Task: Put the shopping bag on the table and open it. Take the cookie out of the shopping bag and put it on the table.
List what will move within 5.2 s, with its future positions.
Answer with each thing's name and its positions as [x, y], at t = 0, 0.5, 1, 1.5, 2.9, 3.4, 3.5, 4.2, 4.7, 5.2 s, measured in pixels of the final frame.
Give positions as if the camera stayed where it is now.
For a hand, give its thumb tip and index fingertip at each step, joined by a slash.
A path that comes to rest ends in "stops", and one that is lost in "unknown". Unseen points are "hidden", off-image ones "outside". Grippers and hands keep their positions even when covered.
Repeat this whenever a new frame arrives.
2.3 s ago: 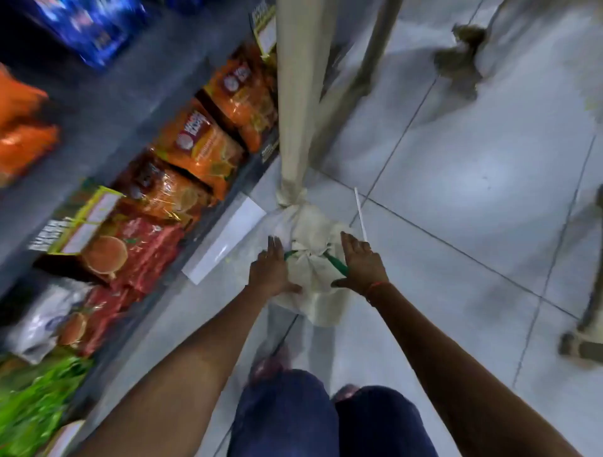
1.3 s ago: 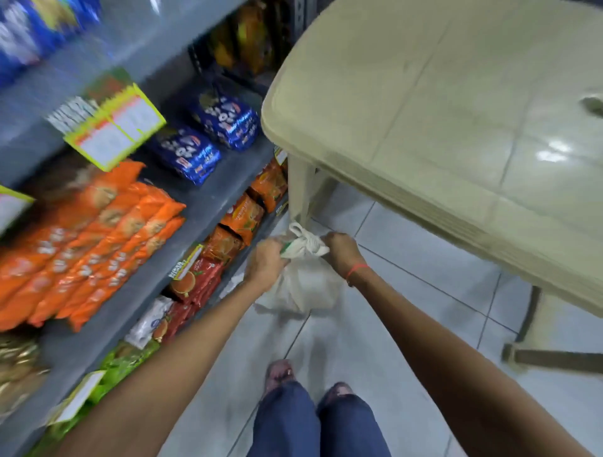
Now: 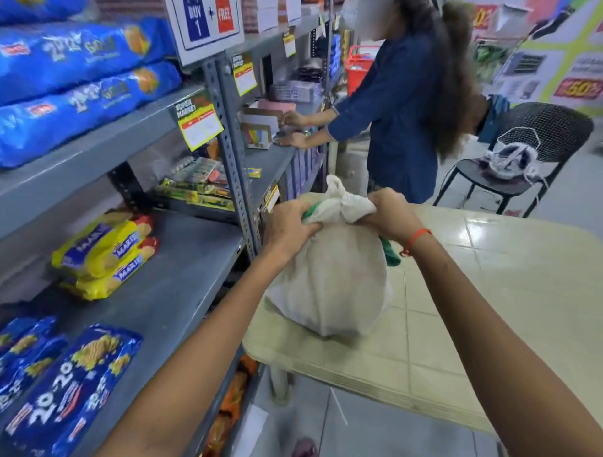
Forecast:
cream cloth bag with green handles: [332, 269] [321, 314] [321, 314] [324, 311] [319, 315] [318, 314] [318, 313] [324, 315] [317, 307] [317, 307]
left hand: [319, 225]/[310, 218] [309, 285]/[302, 261] [338, 281]/[320, 282] [324, 274]/[304, 270] [275, 280]/[269, 268] [308, 275]/[312, 263] [302, 285]/[310, 254] [299, 287]/[315, 266] [306, 286]/[309, 248] [314, 294]/[315, 260]
right hand: [346, 217]/[360, 220] [337, 285]/[348, 258] [336, 275]/[332, 270] [338, 257]/[336, 245] [359, 280]/[358, 279] [339, 278]/[344, 275] [333, 291]/[345, 267] [352, 273]/[354, 266] [316, 290]/[342, 255] [332, 311]/[358, 274]

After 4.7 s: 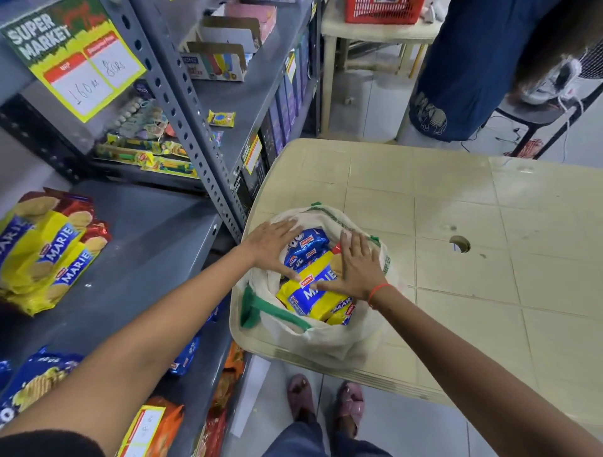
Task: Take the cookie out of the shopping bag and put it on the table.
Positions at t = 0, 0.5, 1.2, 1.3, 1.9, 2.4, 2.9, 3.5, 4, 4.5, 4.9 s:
yellow Marie biscuit pack: [311, 285] [311, 285] [341, 282] [363, 271] [445, 256] [443, 255] [439, 258] stops
blue 20-20 cookie pack: hidden hidden hidden [310, 290] [310, 290] [310, 290] [316, 282] [331, 279] [425, 331] [424, 340] [454, 373]
left hand: [300, 276]/[302, 224] [309, 292]/[309, 242] [334, 259]/[314, 238] [355, 250]/[336, 226] [443, 265]/[431, 254] [416, 256]/[407, 245] [314, 290]/[287, 286] [332, 263]/[315, 276] [431, 358]/[417, 349] [430, 358]/[412, 359] [445, 371]/[427, 372]
right hand: [311, 286]/[343, 233] [332, 311]/[363, 260] [340, 274]/[337, 263] [360, 269]/[356, 258] [440, 264]/[438, 259] [427, 257]/[433, 245] [334, 278]/[334, 275] [352, 277]/[350, 273] [433, 309]/[435, 318] [429, 308]/[424, 321] [469, 338]/[461, 350]

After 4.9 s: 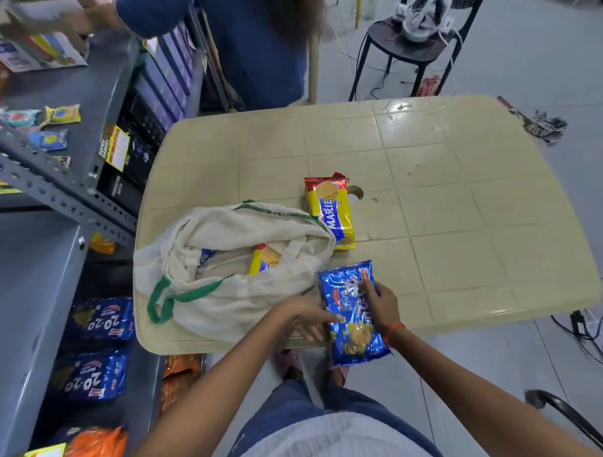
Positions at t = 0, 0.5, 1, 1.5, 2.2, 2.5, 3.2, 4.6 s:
cream cloth bag with green handles: [231, 269] [231, 269] [231, 269] [238, 270] [218, 264] [214, 261] stops
blue 20-20 cookie pack: [353, 314] [349, 291] stops
pair of yellow Marie biscuit packs: [265, 259] [265, 259] [265, 259] [265, 259] [265, 259] [239, 246] [248, 241] [392, 186]
left hand: [342, 316]/[332, 320] [329, 264]/[313, 262] [329, 239]/[328, 233] [228, 262]/[214, 226] [195, 257]/[170, 228] [243, 275]/[228, 264] [247, 244]/[238, 238] [385, 195]/[376, 177]
right hand: [360, 279]/[355, 292] [347, 257]/[365, 245] [343, 228]/[351, 223] [255, 271]/[266, 237] [231, 264]/[228, 219] [246, 248]/[252, 238] [250, 233]/[261, 234] [402, 184]/[403, 184]

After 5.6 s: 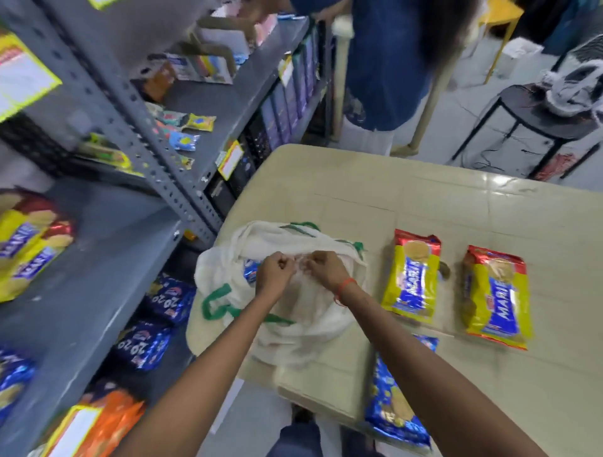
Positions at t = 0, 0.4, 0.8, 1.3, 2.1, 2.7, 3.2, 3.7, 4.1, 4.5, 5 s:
yellow Marie biscuit pack: [413, 276] [413, 276] [413, 276] [413, 276] [413, 276] [413, 276] [412, 273] [440, 256] [494, 284] stops
blue 20-20 cookie pack: [253, 270] [273, 252] [271, 249] [263, 267] [467, 366] [495, 405] [499, 407] [499, 407] [499, 407] [499, 407] [490, 405]
left hand: [288, 263]/[290, 268] [268, 271]/[258, 231] [267, 273]/[262, 227] [261, 211]/[262, 214] [456, 342]/[438, 340] [468, 388]/[464, 374] [406, 293]/[386, 274] [438, 279]/[432, 266] [496, 313]/[489, 294] [502, 311]/[497, 298] [470, 409]/[461, 393]
right hand: [307, 265]/[301, 270] [289, 273]/[295, 260] [271, 257]/[282, 266] [275, 262]/[278, 242] [472, 346]/[470, 343] [506, 394]/[524, 386] [432, 312]/[445, 303] [463, 285]/[469, 272] [531, 315]/[537, 307] [542, 322]/[545, 314] [493, 410]/[500, 412]

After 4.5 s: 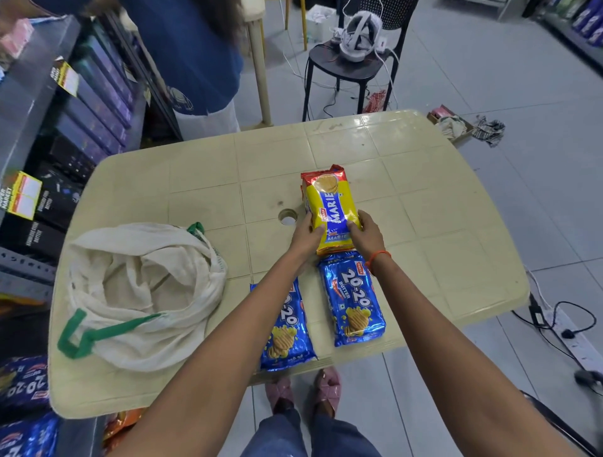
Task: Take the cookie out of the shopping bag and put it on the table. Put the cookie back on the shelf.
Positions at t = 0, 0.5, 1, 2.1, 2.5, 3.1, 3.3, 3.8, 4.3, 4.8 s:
blue 20-20 cookie pack: [284, 325] [284, 325] [292, 359] [271, 353] [195, 366] outside outside outside outside outside
pair of yellow Marie biscuit packs: [332, 240] [332, 240] [332, 240] [332, 240] [332, 240] hidden hidden hidden hidden [316, 222]
blue 20-20 cookie pack: [351, 298] [345, 299] [283, 317] [274, 327] [181, 333] outside outside outside outside outside
left hand: [323, 225]/[321, 218] [330, 311]/[328, 303] [264, 328]/[266, 321] [258, 303]/[249, 312] [132, 353]/[144, 361] outside outside outside outside [279, 195]/[264, 195]
right hand: [349, 220]/[355, 214] [352, 302]/[360, 301] [293, 322]/[303, 316] [278, 340]/[284, 337] [196, 335]/[202, 330] outside outside outside outside [304, 214]/[300, 236]

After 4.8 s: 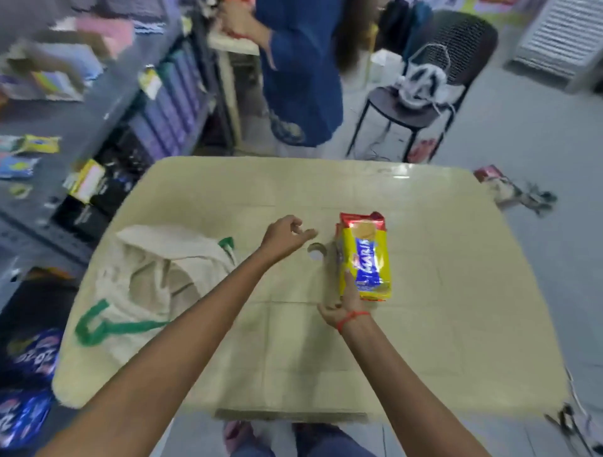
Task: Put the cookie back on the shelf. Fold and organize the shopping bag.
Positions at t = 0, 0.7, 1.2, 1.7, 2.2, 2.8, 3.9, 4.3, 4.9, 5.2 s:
cream cloth bag with green handles: [155, 287] [155, 287] [155, 287] [155, 287] [155, 287] [155, 287] [164, 295] [190, 299] [201, 319] [201, 320]
yellow Marie biscuit pack: [366, 255] [368, 253] [237, 220] outside outside outside stops
pair of yellow Marie biscuit packs: [347, 266] [353, 270] [250, 249] outside outside stops
left hand: [318, 233]/[302, 228] [352, 225]/[338, 239] [205, 240]/[213, 251] outside outside [31, 273]/[27, 272] [102, 270]/[93, 268] [135, 268]/[128, 254] [123, 302]/[119, 311] [135, 287]/[123, 297]
right hand: [338, 258]/[328, 277] [378, 250]/[369, 265] [249, 189]/[260, 211] outside outside [6, 250]/[21, 259] [194, 315]/[212, 322] [254, 307]/[261, 292] [261, 281]/[280, 270] [267, 279]/[280, 278]

